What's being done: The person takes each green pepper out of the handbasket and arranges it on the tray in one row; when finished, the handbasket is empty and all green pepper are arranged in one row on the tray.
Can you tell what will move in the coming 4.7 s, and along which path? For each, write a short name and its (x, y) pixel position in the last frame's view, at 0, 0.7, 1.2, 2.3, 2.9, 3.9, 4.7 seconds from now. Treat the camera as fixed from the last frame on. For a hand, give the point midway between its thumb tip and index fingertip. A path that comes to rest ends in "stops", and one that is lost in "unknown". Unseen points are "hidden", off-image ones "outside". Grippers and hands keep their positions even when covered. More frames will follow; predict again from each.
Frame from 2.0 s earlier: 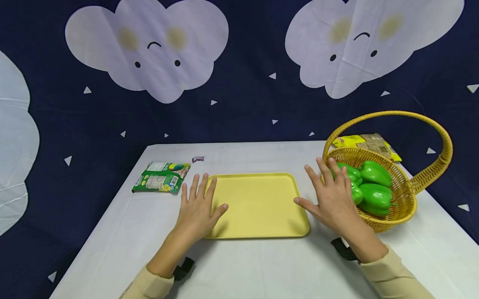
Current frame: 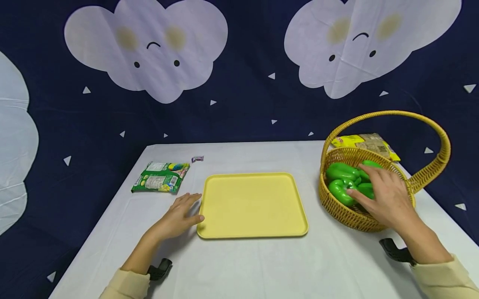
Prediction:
green bell pepper: (343, 192) (343, 192) (343, 192) (344, 190) (346, 188) (336, 182) (281, 191)
right hand: (356, 178) (355, 186) (350, 190) (346, 190) (349, 187) (339, 182) (285, 190)

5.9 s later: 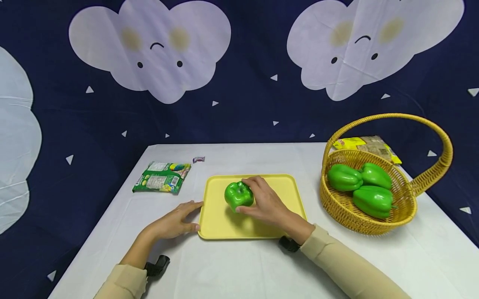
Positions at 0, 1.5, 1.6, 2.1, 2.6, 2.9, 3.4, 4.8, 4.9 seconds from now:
green bell pepper: (239, 196) (217, 199) (217, 199) (210, 205) stops
right hand: (240, 196) (217, 198) (217, 198) (214, 203) (211, 203) (211, 203) (217, 200) (302, 161) (308, 159)

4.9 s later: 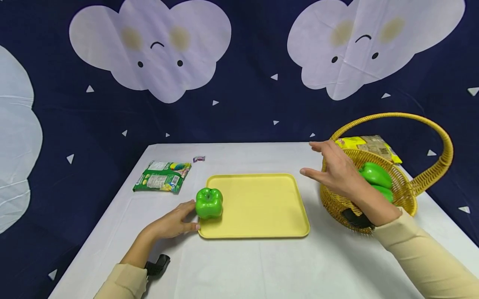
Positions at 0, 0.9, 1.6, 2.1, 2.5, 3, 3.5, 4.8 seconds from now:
green bell pepper: (346, 177) (346, 177) (346, 177) (346, 177) (344, 177) (345, 177) (345, 177) (358, 160)
right hand: (308, 159) (339, 154) (336, 160) (337, 165) (338, 167) (340, 170) (340, 171) (353, 152)

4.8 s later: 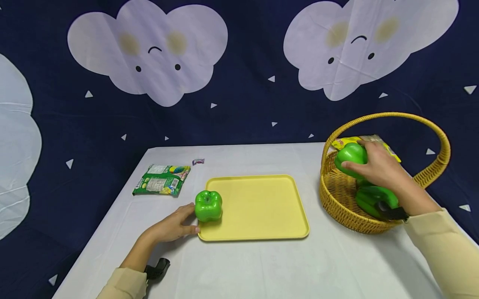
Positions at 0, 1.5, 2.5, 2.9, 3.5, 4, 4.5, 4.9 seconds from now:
green bell pepper: (352, 160) (317, 179) (271, 195) (262, 198) (252, 201) (244, 204) (237, 203) (234, 204)
right hand: (351, 152) (320, 175) (275, 194) (266, 197) (255, 201) (247, 203) (240, 202) (237, 202)

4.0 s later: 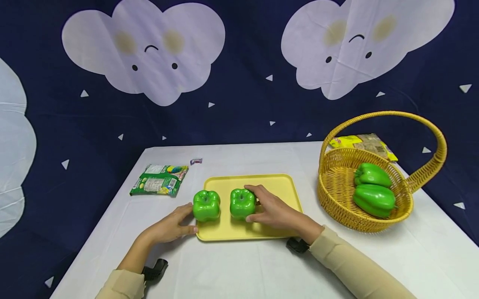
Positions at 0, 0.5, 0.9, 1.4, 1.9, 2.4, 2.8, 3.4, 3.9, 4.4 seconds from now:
green bell pepper: (242, 203) (235, 203) stops
right hand: (246, 203) (238, 202) (235, 202) (235, 202) (235, 201) (241, 196) (258, 185) (303, 167) (331, 157) (350, 151)

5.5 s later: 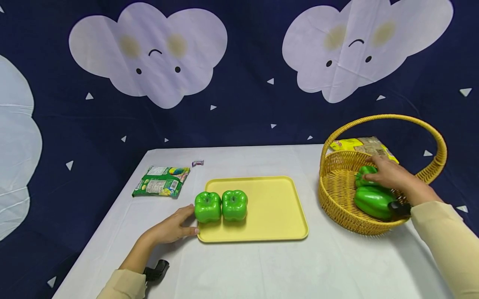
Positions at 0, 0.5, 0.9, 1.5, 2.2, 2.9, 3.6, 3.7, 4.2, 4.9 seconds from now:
green bell pepper: (368, 176) (367, 176) (367, 175) (367, 170) (368, 165) (371, 169) (355, 178) (349, 181) (314, 190) (287, 194)
right hand: (365, 168) (364, 172) (363, 174) (363, 164) (363, 159) (369, 163) (354, 173) (348, 176) (313, 186) (287, 192)

